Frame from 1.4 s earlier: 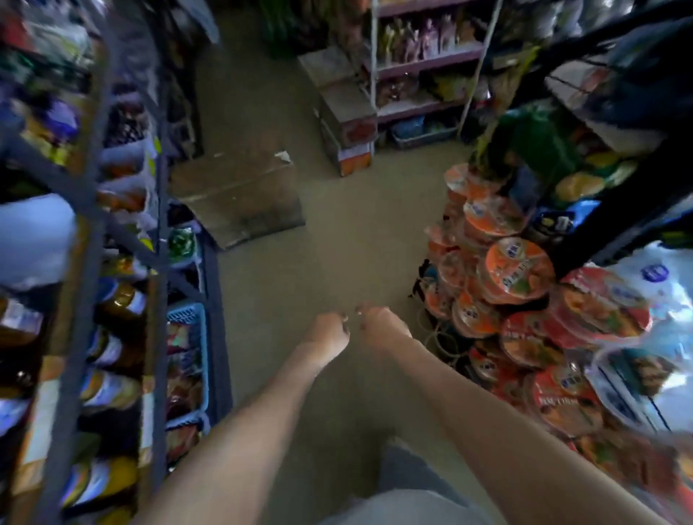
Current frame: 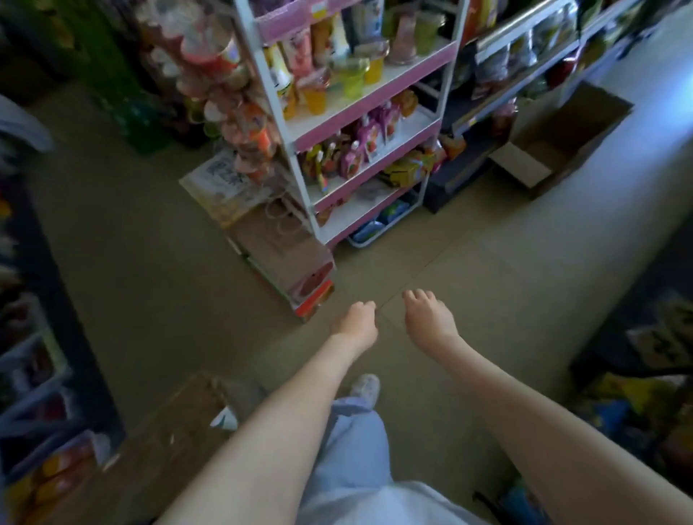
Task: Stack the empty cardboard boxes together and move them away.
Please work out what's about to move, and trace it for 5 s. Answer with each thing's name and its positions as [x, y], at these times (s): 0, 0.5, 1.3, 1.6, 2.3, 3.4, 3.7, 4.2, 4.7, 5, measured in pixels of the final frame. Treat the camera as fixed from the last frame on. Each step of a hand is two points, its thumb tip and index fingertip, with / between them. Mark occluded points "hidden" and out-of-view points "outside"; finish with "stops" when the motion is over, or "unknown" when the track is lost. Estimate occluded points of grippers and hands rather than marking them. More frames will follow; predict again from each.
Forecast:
open empty brown cardboard box: [561, 137] [561, 137] [561, 137] [561, 137] [558, 134] [576, 112] [557, 146] [531, 234] [422, 379] outside
left hand: [369, 323]/[373, 313] [532, 159]/[529, 160] [608, 99]/[601, 99] [604, 145]/[594, 141] [594, 136]/[592, 146] [667, 114]/[654, 106] [652, 122]/[629, 121] [646, 202]/[612, 206] [537, 335]/[509, 351] [492, 512]/outside
right hand: [416, 311]/[408, 300] [579, 184]/[577, 180] [630, 117]/[623, 107] [614, 141]/[608, 126] [610, 131]/[602, 135] [657, 89]/[649, 89] [642, 109]/[616, 111] [611, 172]/[601, 188] [482, 290]/[487, 316] [413, 430]/[415, 491]

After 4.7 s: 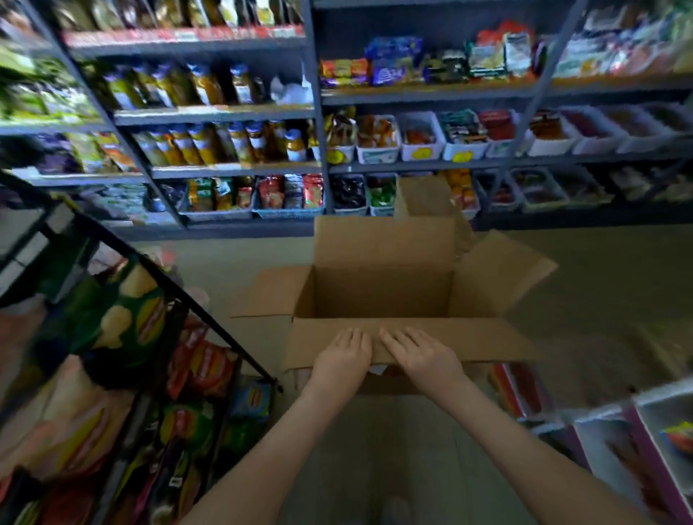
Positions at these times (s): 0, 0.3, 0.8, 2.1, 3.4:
open empty brown cardboard box: [384, 303] [328, 229] [270, 186] [10, 173] outside
left hand: [357, 355]/[365, 321] [316, 255]/[316, 230] [269, 189]/[261, 174] outside outside
right hand: [414, 378]/[393, 347] [368, 264]/[348, 241] [315, 159]/[287, 153] [39, 141]/[16, 148] outside

